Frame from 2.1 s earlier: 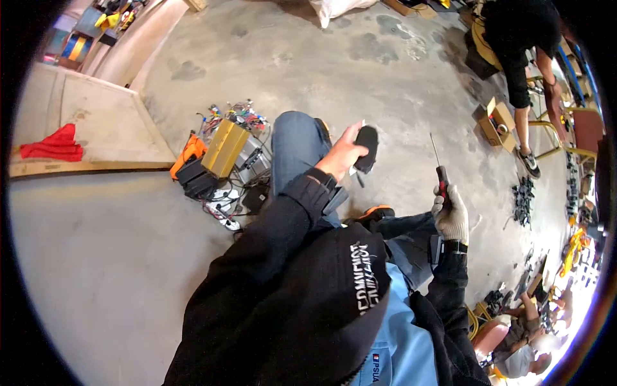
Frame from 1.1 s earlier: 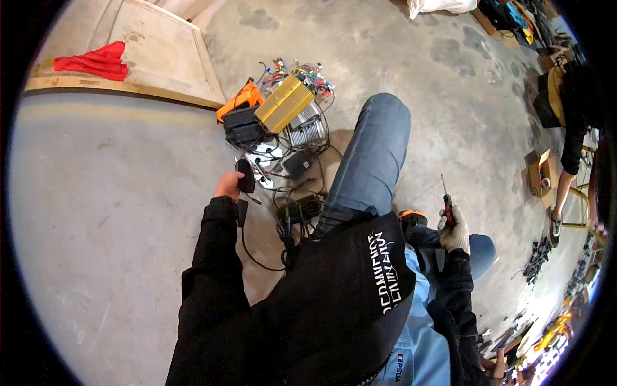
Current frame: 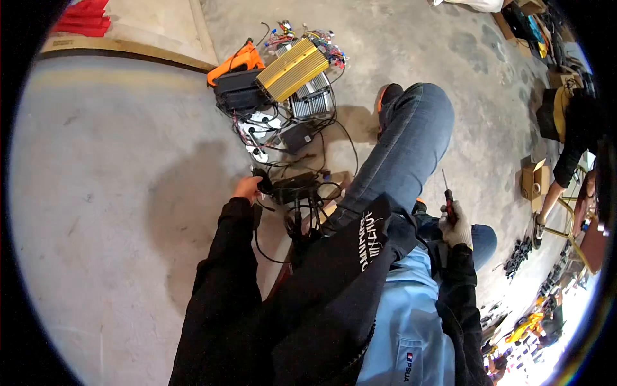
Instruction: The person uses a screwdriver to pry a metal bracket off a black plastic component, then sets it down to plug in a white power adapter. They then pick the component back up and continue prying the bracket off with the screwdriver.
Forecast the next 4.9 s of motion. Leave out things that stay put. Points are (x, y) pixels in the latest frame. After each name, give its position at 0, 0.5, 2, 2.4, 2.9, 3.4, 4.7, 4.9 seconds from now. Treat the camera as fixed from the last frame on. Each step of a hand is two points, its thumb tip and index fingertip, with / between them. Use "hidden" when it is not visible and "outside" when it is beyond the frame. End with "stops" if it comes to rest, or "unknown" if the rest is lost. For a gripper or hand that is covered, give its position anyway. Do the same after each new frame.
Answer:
screwdriver with black and red handle: (449, 196) (446, 199) (437, 219) (435, 212) (432, 203) (430, 194) (443, 188) (443, 186)
black oval plastic component with white bracket: (261, 180) (264, 177) (288, 193) hidden hidden hidden hidden hidden
black oval plastic component with white bracket: (255, 151) (255, 151) (255, 151) (255, 151) (261, 153) (248, 150) (258, 129) (238, 97)
left hand: (260, 173)/(260, 176) (267, 181)/(261, 179) (280, 189)/(270, 187) (266, 159)/(262, 156) (261, 157)/(264, 159) (244, 153)/(249, 154) (244, 129)/(249, 143) (223, 111)/(228, 136)
right hand: (459, 199)/(449, 202) (455, 198)/(445, 202) (441, 197)/(434, 203) (440, 198)/(435, 204) (437, 198)/(430, 203) (440, 191)/(432, 197) (455, 196)/(445, 196) (455, 195)/(445, 195)

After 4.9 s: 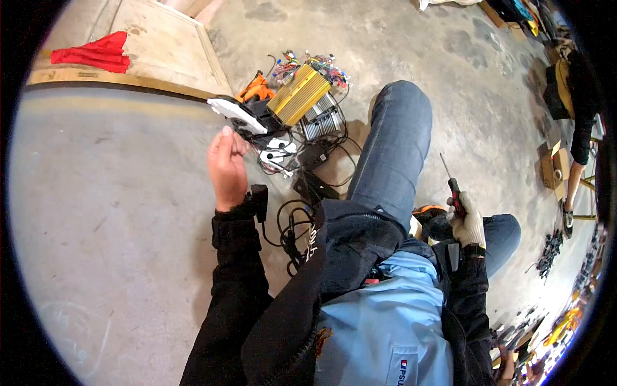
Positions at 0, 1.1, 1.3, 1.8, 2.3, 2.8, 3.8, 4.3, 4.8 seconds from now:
screwdriver with black and red handle: (453, 183) (521, 218) (507, 214) (492, 210) (483, 210) (482, 211) (481, 206) (481, 206) (469, 205)
black oval plastic component with white bracket: (238, 115) (506, 182) (493, 195) (476, 187) (477, 189) (477, 191) (473, 188) (469, 186) (462, 190)
left hand: (226, 126)/(233, 147) (503, 162)/(502, 177) (490, 172)/(490, 188) (462, 160)/(462, 160) (452, 155)/(452, 151) (457, 175)/(460, 184) (448, 163)/(448, 166) (460, 171)/(459, 177) (466, 164)/(474, 179)
right hand: (466, 190)/(457, 192) (510, 215)/(503, 198) (497, 213)/(490, 192) (483, 209)/(479, 189) (476, 205)/(473, 196) (477, 205)/(471, 196) (473, 203)/(467, 195) (472, 204)/(467, 199) (461, 206)/(454, 200)

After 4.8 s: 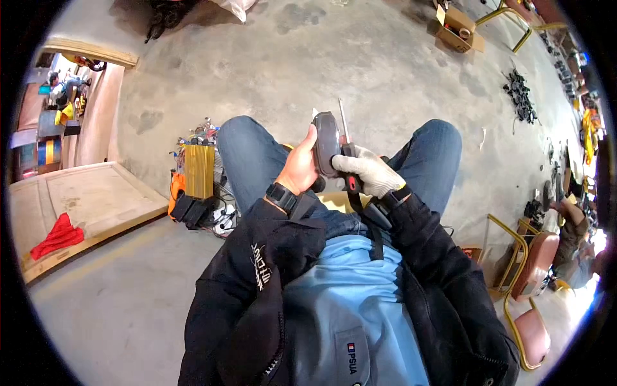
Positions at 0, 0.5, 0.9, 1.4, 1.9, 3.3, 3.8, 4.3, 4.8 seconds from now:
screwdriver with black and red handle: (348, 148) (362, 140) (375, 139) (377, 134) (373, 131) (364, 139) stops
black oval plastic component with white bracket: (326, 144) (310, 137) (307, 138) (311, 138) stops
left hand: (310, 122)/(337, 122) (293, 121)/(318, 122) (296, 120)/(318, 121) (301, 122)/(321, 125) (298, 123)/(318, 126) (306, 128)/(313, 123) (308, 131)/(312, 123) unknown
right hand: (336, 157)/(333, 156) (362, 154)/(356, 148) (384, 155)/(382, 143) (398, 134)/(393, 133) (396, 135)/(390, 130) (393, 133)/(381, 140) (392, 133)/(385, 126) (391, 134)/(382, 134) (393, 129)/(384, 131)

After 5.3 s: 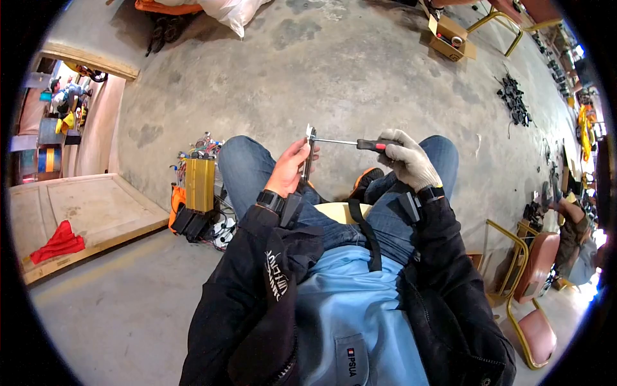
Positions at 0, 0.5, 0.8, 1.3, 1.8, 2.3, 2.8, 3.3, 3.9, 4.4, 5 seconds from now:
black oval plastic component with white bracket: (308, 154) (309, 154) (308, 155) (308, 153) (308, 153) (308, 154) (308, 154) (308, 154) (303, 151) (295, 148) (300, 149)
left hand: (306, 142)/(312, 137) (305, 142)/(312, 138) (306, 143)/(312, 139) (304, 142)/(311, 138) (304, 142)/(313, 139) (305, 142)/(312, 138) (305, 141)/(313, 139) (304, 142)/(312, 139) (293, 136)/(309, 139) stops
right hand: (392, 138)/(383, 133) (384, 140)/(376, 141) (389, 140)/(383, 134) (388, 138)/(377, 143) (385, 142)/(378, 140) (389, 136)/(381, 135) (384, 147)/(378, 143) stops

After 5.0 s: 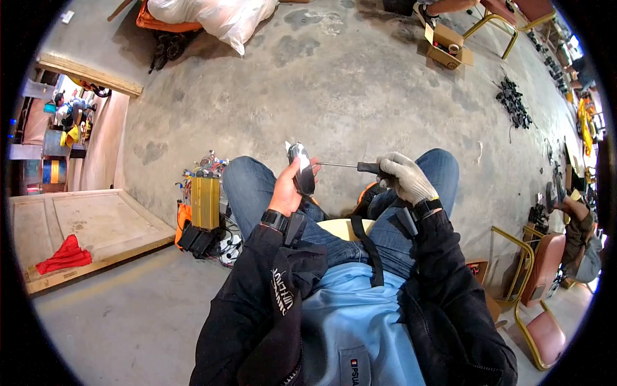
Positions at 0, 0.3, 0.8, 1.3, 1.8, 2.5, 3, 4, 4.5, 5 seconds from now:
left hand: (294, 154)/(307, 152) (295, 156)/(306, 156) (285, 152)/(305, 150) (298, 159)/(310, 158) (305, 163)/(311, 154) stops

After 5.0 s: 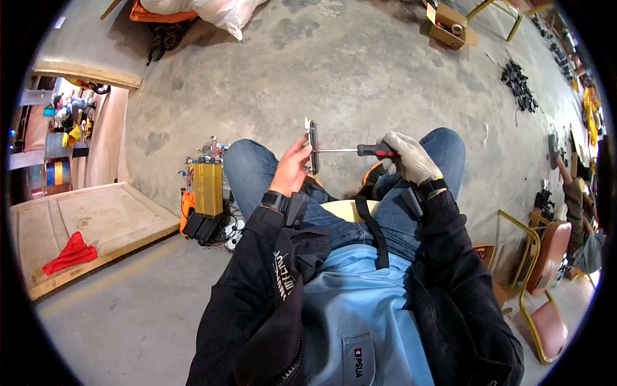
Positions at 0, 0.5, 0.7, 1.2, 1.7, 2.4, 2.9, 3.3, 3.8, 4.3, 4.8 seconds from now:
left hand: (308, 143)/(312, 131) (309, 144)/(312, 132) (308, 144)/(312, 131) (305, 144)/(309, 132) (304, 143)/(306, 132) (302, 142)/(307, 132) (295, 141)/(304, 136) (299, 142)/(310, 135) stops
right hand: (388, 138)/(381, 142) (392, 134)/(385, 129) (388, 139)/(381, 137) (384, 146)/(379, 147) (384, 141)/(379, 139) (385, 138)/(380, 139) (388, 135)/(383, 139) stops

